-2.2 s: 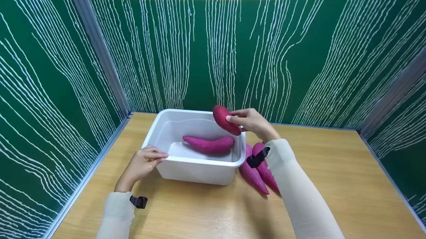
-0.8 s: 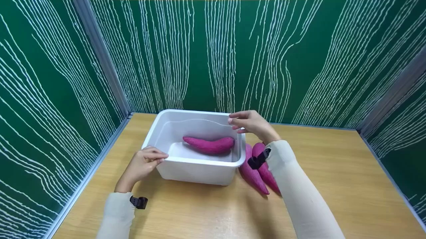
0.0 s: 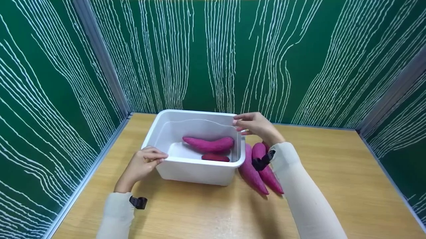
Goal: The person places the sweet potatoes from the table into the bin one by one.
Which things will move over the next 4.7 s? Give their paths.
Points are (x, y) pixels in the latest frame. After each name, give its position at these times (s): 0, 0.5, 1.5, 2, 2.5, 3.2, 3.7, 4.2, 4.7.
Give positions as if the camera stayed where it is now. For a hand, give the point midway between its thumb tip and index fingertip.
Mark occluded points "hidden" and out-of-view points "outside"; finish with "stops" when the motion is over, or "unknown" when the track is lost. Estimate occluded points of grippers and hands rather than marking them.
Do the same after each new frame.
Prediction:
right hand: (241, 120) (252, 122) (272, 140) (274, 149) (275, 155) (273, 163) stops

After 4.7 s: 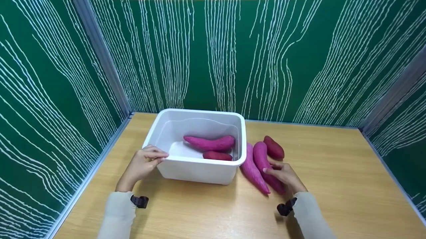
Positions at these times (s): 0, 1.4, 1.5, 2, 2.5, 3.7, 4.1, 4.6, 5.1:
long magenta sweet potato: (264, 167) (265, 167) (264, 167) (265, 166) (266, 164) (269, 154) (269, 151) (268, 147) (266, 142)
right hand: (273, 163) (273, 164) (273, 163) (274, 162) (275, 160) (278, 150) (278, 147) (277, 142) (275, 138)

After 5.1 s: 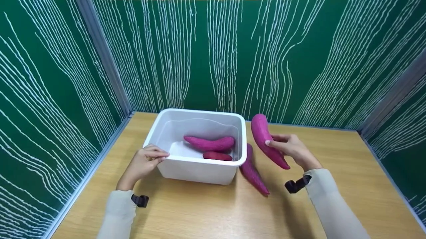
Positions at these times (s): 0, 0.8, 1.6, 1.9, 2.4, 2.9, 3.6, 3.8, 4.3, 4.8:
long magenta sweet potato: (266, 143) (260, 136) (254, 133) (248, 130) (238, 128) (233, 127) (227, 127) (226, 128) (224, 129) (221, 127)
right hand: (276, 139) (269, 131) (261, 127) (255, 126) (246, 124) (240, 124) (235, 125) (234, 126) (232, 126) (230, 123)

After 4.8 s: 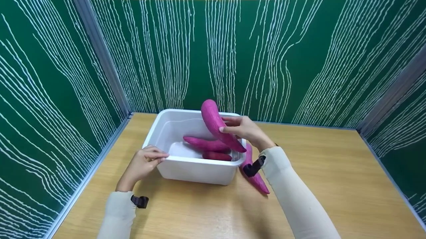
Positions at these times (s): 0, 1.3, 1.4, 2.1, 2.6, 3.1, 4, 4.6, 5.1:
right hand: (229, 124) (234, 125) (235, 125) (245, 127) (255, 131) (261, 137) (264, 154) (265, 161) (264, 164)

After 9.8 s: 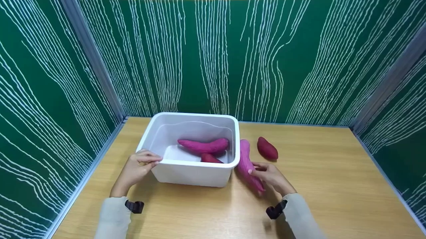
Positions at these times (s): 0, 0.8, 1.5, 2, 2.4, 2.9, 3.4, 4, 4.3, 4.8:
long pinkish purple sweet potato: (248, 167) (250, 161) (252, 155) (253, 150) (253, 145) (252, 141) (250, 137) (246, 133) (242, 131) (232, 129)
right hand: (258, 165) (261, 159) (264, 154) (265, 150) (265, 144) (264, 140) (262, 137) (256, 133) (252, 130) (243, 129)

